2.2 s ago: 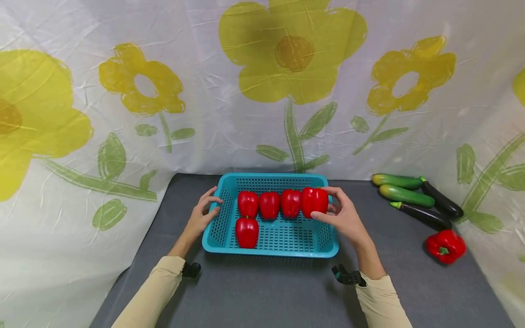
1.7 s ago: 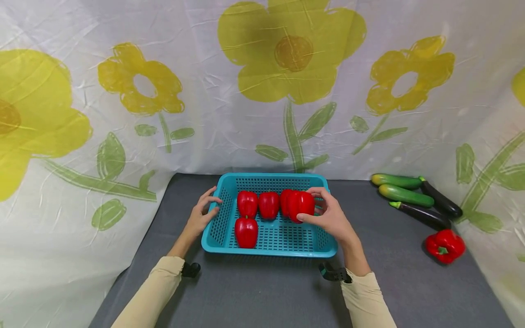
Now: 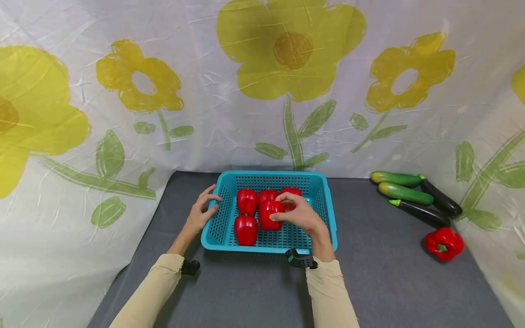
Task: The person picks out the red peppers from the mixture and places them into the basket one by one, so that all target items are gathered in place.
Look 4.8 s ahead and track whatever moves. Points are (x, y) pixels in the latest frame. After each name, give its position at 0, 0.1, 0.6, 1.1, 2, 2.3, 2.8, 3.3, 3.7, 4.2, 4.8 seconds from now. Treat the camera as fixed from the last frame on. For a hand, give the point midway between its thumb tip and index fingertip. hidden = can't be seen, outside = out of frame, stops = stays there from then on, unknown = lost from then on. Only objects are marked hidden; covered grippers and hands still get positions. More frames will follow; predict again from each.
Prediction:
red bell pepper: (272, 215) (270, 216) (271, 218) (273, 218) (271, 228) stops
right hand: (265, 209) (264, 209) (263, 209) (265, 211) (263, 221) (261, 223) (261, 222) (267, 214) (273, 207) (287, 199) (304, 196)

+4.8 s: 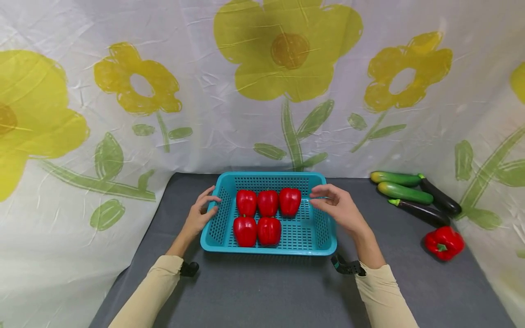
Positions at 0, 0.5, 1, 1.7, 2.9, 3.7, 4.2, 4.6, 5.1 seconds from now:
red bell pepper: (445, 243) (445, 243) (445, 243) (445, 243) (445, 243) (444, 243) (443, 243) (441, 242) (423, 235)
right hand: (303, 197) (323, 203) (345, 212) (382, 217) (440, 223) (435, 231) (432, 232) (430, 230) (411, 223)

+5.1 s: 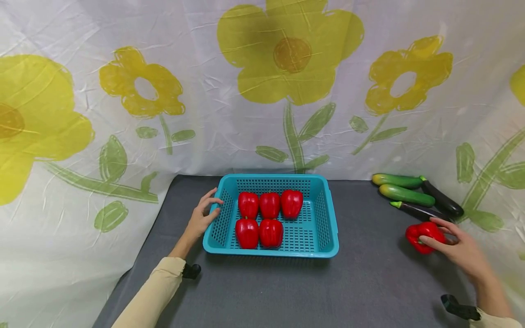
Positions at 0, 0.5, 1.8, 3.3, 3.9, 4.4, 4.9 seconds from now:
red bell pepper: (425, 237) (400, 229) (375, 219) (346, 225) (350, 224) (354, 223) (358, 221)
right hand: (413, 225) (390, 218) (365, 218) (333, 224) (340, 221) (347, 218) (352, 211)

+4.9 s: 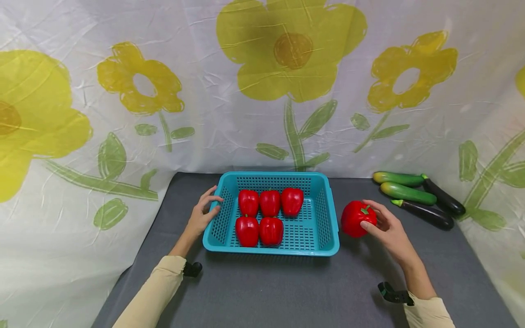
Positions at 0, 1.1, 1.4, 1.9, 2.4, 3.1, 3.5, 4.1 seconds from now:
red bell pepper: (358, 220) (356, 209) (343, 208) (321, 209) (305, 209) (294, 216) (294, 221) (296, 226)
right hand: (353, 210) (347, 207) (338, 203) (315, 205) (297, 202) (284, 208) (285, 211) (286, 217)

